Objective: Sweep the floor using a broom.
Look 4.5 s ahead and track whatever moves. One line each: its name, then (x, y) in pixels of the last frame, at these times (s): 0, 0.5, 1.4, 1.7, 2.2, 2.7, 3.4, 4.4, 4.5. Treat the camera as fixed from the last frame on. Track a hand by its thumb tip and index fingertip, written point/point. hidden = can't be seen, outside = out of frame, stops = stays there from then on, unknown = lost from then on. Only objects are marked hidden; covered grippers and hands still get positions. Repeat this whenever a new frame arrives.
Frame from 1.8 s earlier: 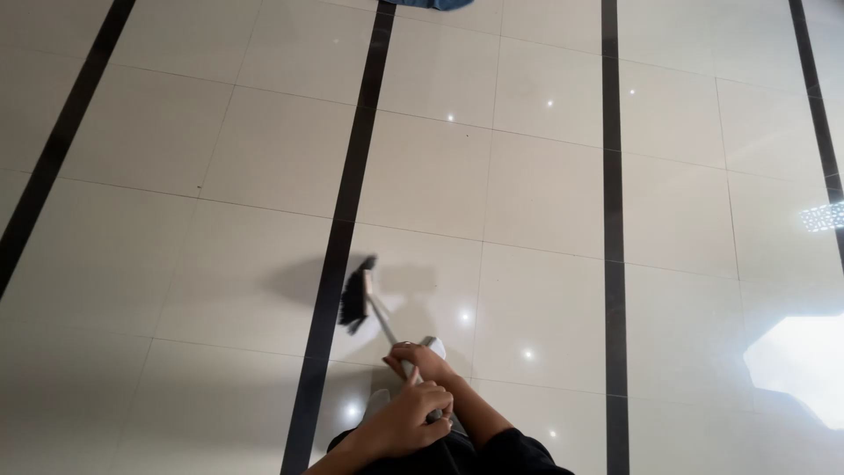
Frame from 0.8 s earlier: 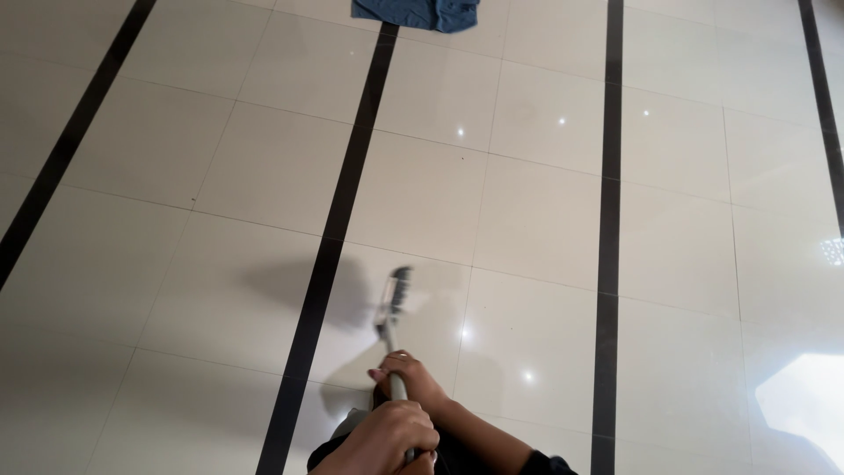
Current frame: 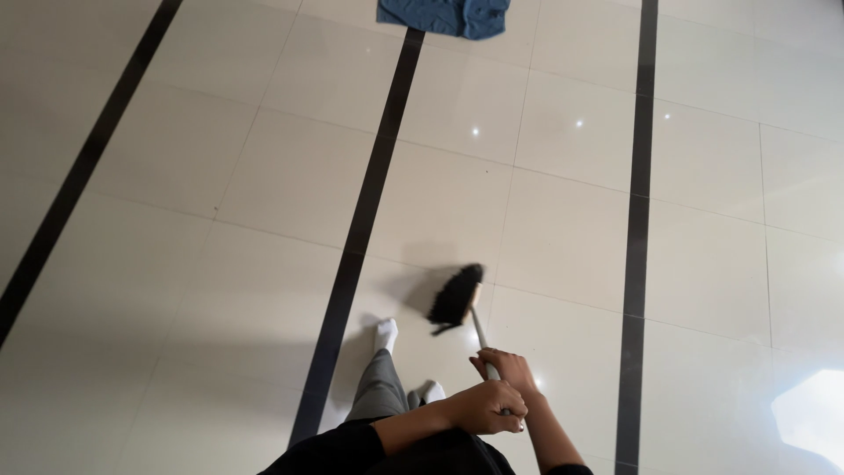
broom with black bristles and white handle: (480, 334) (393, 265) (437, 250) (443, 226) (357, 159) (466, 181) (515, 128) (474, 109) (488, 108)
left hand: (520, 430)/(498, 424) (362, 341)/(345, 344) (446, 302)/(437, 306) (424, 270)/(419, 279) (428, 220)/(416, 227) (504, 229)/(496, 230) (515, 153)/(510, 160) (510, 142)/(511, 154) (518, 141)/(514, 154)
right hand: (470, 359)/(476, 361) (360, 296)/(377, 310) (426, 280)/(440, 294) (425, 255)/(435, 270) (362, 205)/(367, 212) (457, 221)/(467, 230) (490, 169)/(501, 183) (472, 137)/(475, 142) (485, 140)/(490, 148)

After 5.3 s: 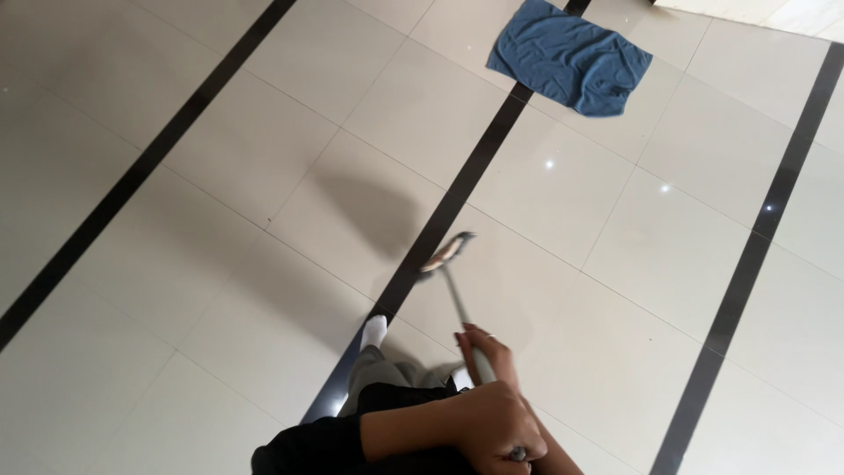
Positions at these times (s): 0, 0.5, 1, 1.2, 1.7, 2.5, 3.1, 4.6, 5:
broom with black bristles and white handle: (460, 309) (242, 275) (275, 204) (322, 197) (421, 233) (420, 168) (592, 253) (607, 150) (656, 143)
left hand: (527, 471)/(510, 458) (313, 332)/(301, 331) (306, 268)/(303, 266) (355, 275)/(354, 276) (414, 324)/(408, 320) (480, 279)/(467, 275) (626, 337)/(609, 334) (629, 196)/(612, 197) (615, 147)/(603, 149)
right hand: (459, 336)/(460, 340) (258, 317)/(273, 317) (283, 245)/(291, 245) (329, 235)/(337, 237) (416, 269)/(421, 275) (420, 213)/(425, 217) (574, 279)/(575, 289) (588, 177)/(587, 191) (602, 170)/(605, 187)

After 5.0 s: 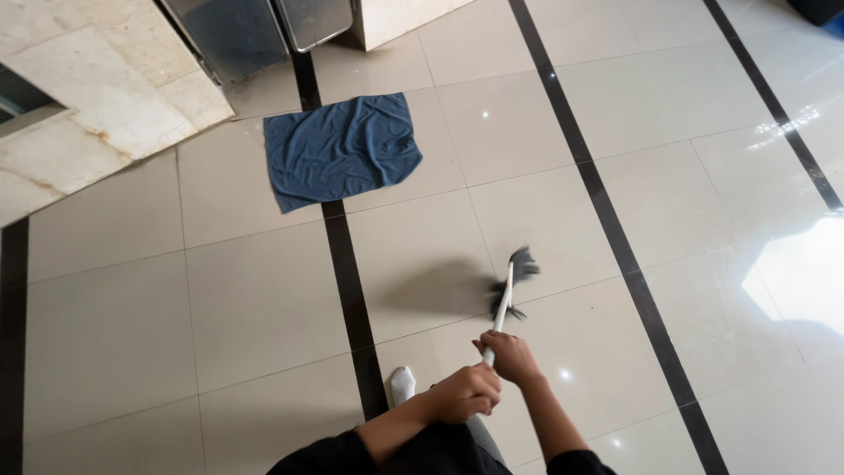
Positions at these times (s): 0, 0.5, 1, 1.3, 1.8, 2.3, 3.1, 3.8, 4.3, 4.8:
broom with black bristles and white handle: (501, 314) (399, 294) (449, 253) (537, 223) (506, 188) (371, 199) (465, 101) (363, 76) (491, 42) (441, 6)
left hand: (488, 407)/(479, 414) (469, 371)/(458, 372) (556, 312)/(537, 314) (588, 279)/(573, 281) (553, 227)/(546, 240) (486, 208)/(472, 220) (468, 136)/(465, 147) (439, 103)/(429, 113) (512, 61)/(502, 68) (547, 31)/(524, 44)
right hand: (476, 343)/(490, 352) (393, 331)/(404, 331) (468, 287)/(468, 289) (534, 260)/(546, 267) (476, 237)/(493, 244) (393, 230)/(395, 231) (451, 146)/(456, 150) (372, 110)/(378, 116) (482, 83)/(491, 93) (448, 48)/(453, 54)

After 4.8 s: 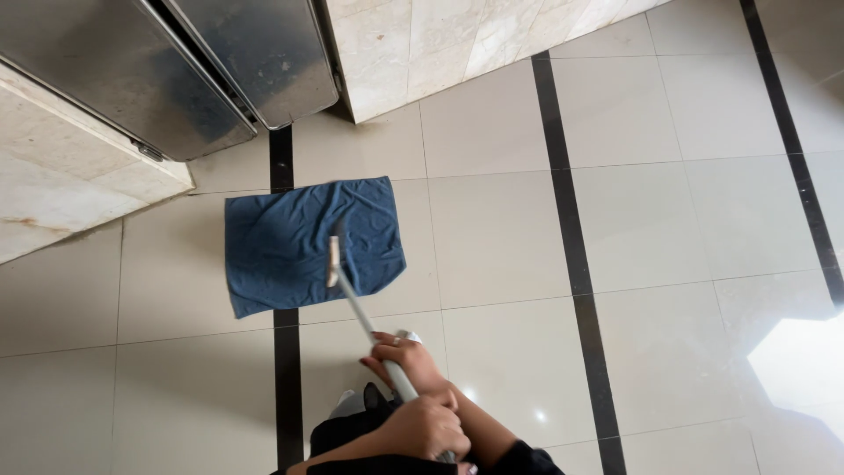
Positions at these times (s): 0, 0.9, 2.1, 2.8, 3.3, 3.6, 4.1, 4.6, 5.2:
broom with black bristles and white handle: (360, 313) (506, 293) (500, 266) (235, 214) (373, 161) (303, 138) (321, 144) (341, 103) (320, 103)
left hand: (474, 470)/(444, 461) (502, 388)/(493, 392) (441, 339)/(428, 350) (335, 252)/(320, 264) (331, 225)/(325, 232) (261, 203)/(257, 208) (322, 196)/(319, 205) (302, 182)/(288, 185) (379, 155)/(373, 157)
right hand: (367, 359)/(376, 359) (474, 327)/(488, 338) (450, 288)/(469, 305) (252, 258)/(267, 260) (362, 211)/(377, 221) (287, 189)/(309, 201) (320, 193)/(335, 203) (308, 154)/(333, 166) (333, 152)/(336, 157)

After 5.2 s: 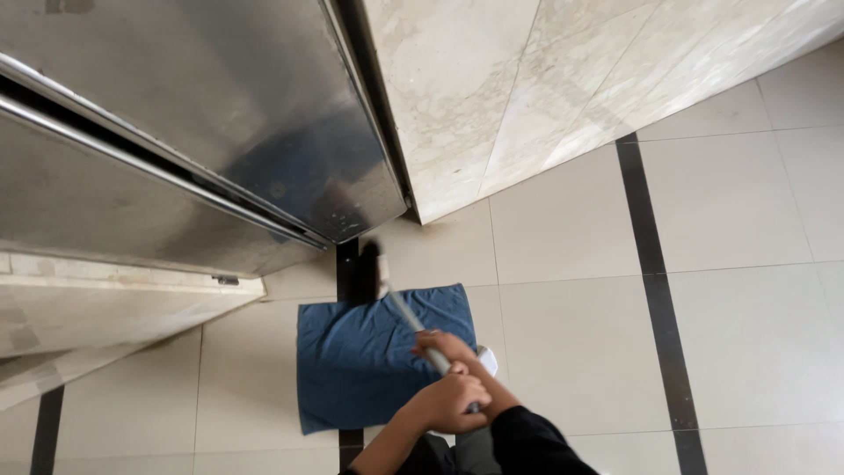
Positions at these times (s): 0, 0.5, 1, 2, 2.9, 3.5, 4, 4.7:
broom with black bristles and white handle: (406, 313) (451, 314) (274, 368) (490, 329) (510, 343) (612, 357) (658, 305) (495, 198)
right hand: (417, 351)/(420, 355) (454, 355)/(457, 361) (304, 409)/(312, 409) (483, 361)/(491, 367) (486, 381)/(505, 392) (589, 391)/(611, 403) (592, 321)/(603, 335) (472, 241)/(488, 254)

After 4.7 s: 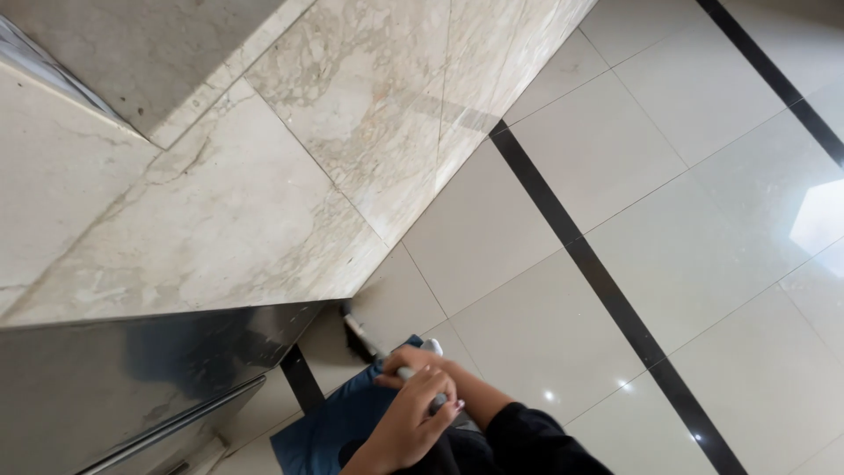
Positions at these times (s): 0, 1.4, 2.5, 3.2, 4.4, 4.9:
broom with black bristles and white handle: (374, 350) (424, 299) (492, 262) (614, 228) hidden hidden
left hand: (456, 402)/(445, 409) (537, 308)/(526, 322) (651, 291)/(634, 299) (716, 276)/(700, 278) unknown
right hand: (379, 384)/(402, 384) (451, 297)/(454, 305) (494, 285)/(497, 293) (596, 253)/(599, 256) unknown

